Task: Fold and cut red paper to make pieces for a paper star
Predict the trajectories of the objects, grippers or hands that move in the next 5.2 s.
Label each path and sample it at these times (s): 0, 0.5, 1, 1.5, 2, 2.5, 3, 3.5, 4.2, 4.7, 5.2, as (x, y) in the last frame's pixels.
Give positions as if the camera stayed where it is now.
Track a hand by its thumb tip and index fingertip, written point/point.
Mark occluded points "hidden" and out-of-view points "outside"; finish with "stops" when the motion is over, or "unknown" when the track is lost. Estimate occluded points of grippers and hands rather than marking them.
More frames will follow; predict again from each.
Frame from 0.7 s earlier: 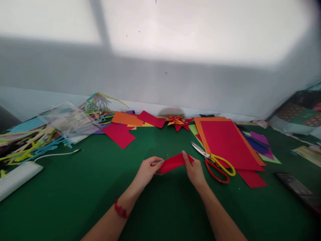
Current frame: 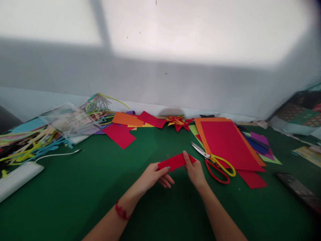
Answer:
red folded paper strip: (176, 162) (177, 161) (169, 175) (170, 171) (175, 165) (175, 163) (177, 161) (174, 166) (176, 165) (176, 168) (170, 158)
left hand: (170, 166)/(173, 169) (169, 165)/(172, 167) (170, 170)/(172, 174) (170, 170)/(172, 177) (168, 166)/(171, 172) (169, 163)/(168, 170) (167, 163)/(169, 171) (170, 165)/(172, 168) (168, 165)/(168, 177) (171, 170)/(170, 179) (167, 162)/(168, 170)
right hand: (185, 154)/(188, 167) (187, 154)/(190, 166) (175, 162)/(178, 173) (177, 160)/(179, 172) (183, 156)/(187, 168) (184, 155)/(190, 167) (187, 154)/(190, 167) (183, 155)/(186, 167) (182, 154)/(186, 169) (181, 155)/(184, 167) (200, 149)/(192, 160)

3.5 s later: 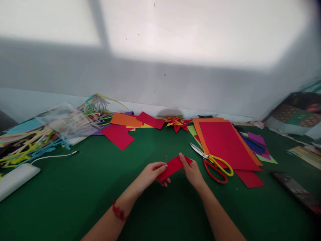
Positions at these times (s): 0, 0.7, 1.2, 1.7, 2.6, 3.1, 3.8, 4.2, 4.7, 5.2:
red folded paper strip: (173, 167) (174, 166) (174, 169) (169, 159) (173, 163) (173, 166) (176, 162) (176, 161) (175, 157) (164, 160)
left hand: (168, 166)/(171, 169) (167, 166)/(167, 178) (170, 171)/(168, 179) (165, 163)/(167, 171) (167, 167)/(171, 174) (169, 167)/(170, 174) (169, 167)/(171, 168) (169, 169)/(169, 157) (167, 169)/(166, 157) (161, 159)/(159, 153)
right hand: (181, 156)/(184, 168) (181, 155)/(185, 169) (180, 155)/(182, 168) (198, 149)/(190, 160) (193, 151)/(188, 165) (174, 160)/(178, 173) (178, 157)/(181, 170) (178, 157)/(180, 168) (170, 164)/(173, 157) (172, 162)/(175, 155)

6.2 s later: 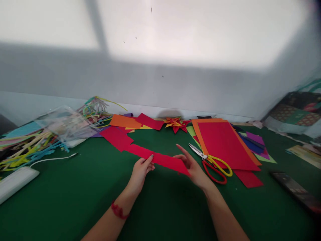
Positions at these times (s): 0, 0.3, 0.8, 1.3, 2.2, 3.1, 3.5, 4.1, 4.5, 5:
red folded paper strip: (160, 159) (165, 169) (168, 176) (170, 166) (165, 167) (162, 163) (164, 163) stops
left hand: (155, 156)/(152, 162) (162, 162)/(160, 166) (168, 172)/(168, 172) (164, 168)/(170, 162) (157, 157)/(164, 161) (162, 164)/(163, 165) (165, 166)/(167, 165) (168, 168)/(171, 165) stops
right hand: (176, 170)/(176, 148) (173, 171)/(169, 170) (170, 169)/(168, 165) (174, 160)/(175, 157) (172, 163)/(171, 159) (169, 177)/(166, 172) (169, 166)/(168, 162) (174, 159)/(173, 158) (173, 161)/(173, 160) (173, 160)/(173, 157)

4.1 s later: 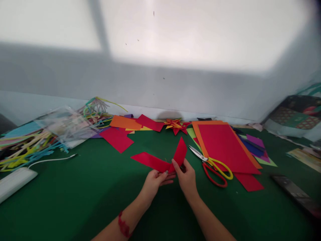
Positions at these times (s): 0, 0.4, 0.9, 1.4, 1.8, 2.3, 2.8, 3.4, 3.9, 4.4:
left hand: (169, 171)/(172, 168) (172, 172)/(173, 169) (170, 170)/(172, 168) (169, 169)/(170, 168) (170, 173)/(172, 180) (169, 173)/(171, 185) (169, 172)/(171, 186) (170, 172)/(171, 181) (168, 172)/(168, 180) (168, 174)/(169, 184)
right hand: (175, 162)/(174, 161) (174, 163)/(174, 162) (173, 162)/(173, 159) (171, 165)/(169, 165) (170, 166)/(169, 167) (169, 168)/(169, 176) (170, 167)/(171, 178) (170, 166)/(172, 176) (171, 166)/(173, 178) (168, 169)/(172, 180)

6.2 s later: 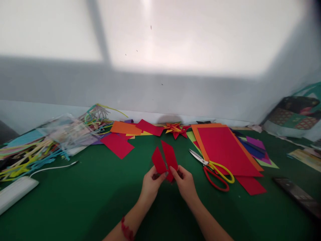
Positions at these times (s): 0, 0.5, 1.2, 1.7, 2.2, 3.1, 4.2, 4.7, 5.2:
red folded paper strip: (168, 167) (164, 163) (164, 163) (167, 174) (167, 177) (164, 178) (168, 184) (161, 168) (164, 170)
left hand: (167, 172)/(166, 167) (164, 168)/(164, 166) (163, 169)/(161, 175) (154, 162)/(164, 174) (166, 175)/(165, 175) (160, 166)/(160, 169) (167, 176)/(169, 177) (156, 164)/(154, 165) (163, 169)/(161, 167)
right hand: (172, 169)/(172, 176) (169, 170)/(169, 177) (168, 172)/(165, 172) (171, 169)/(170, 172) (170, 172)/(171, 177) (170, 184)/(166, 168) (171, 178)/(170, 180) (166, 182)/(164, 172) (170, 169)/(169, 161)

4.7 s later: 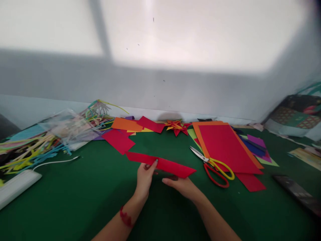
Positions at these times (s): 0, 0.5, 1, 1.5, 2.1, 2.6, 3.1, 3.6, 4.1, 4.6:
red folded paper strip: (161, 164) (165, 165) (162, 168) (162, 168) (161, 166) (159, 167) (169, 180) (169, 179) stops
left hand: (157, 160)/(155, 160) (164, 164)/(162, 163) (160, 163)/(160, 162) (159, 163)/(160, 161) (158, 164)/(161, 162) (158, 164)/(159, 162) (172, 180)/(169, 176) (174, 185)/(176, 184) (174, 181)/(177, 186) (175, 181)/(178, 186)
right hand: (167, 177)/(165, 168) (171, 165)/(170, 157) (170, 175)/(163, 164) (169, 176)/(161, 165) (167, 177)/(160, 168) (176, 178)/(163, 179) (169, 172)/(174, 181) (170, 170)/(175, 179) (169, 169)/(169, 178) (170, 171)/(169, 180)

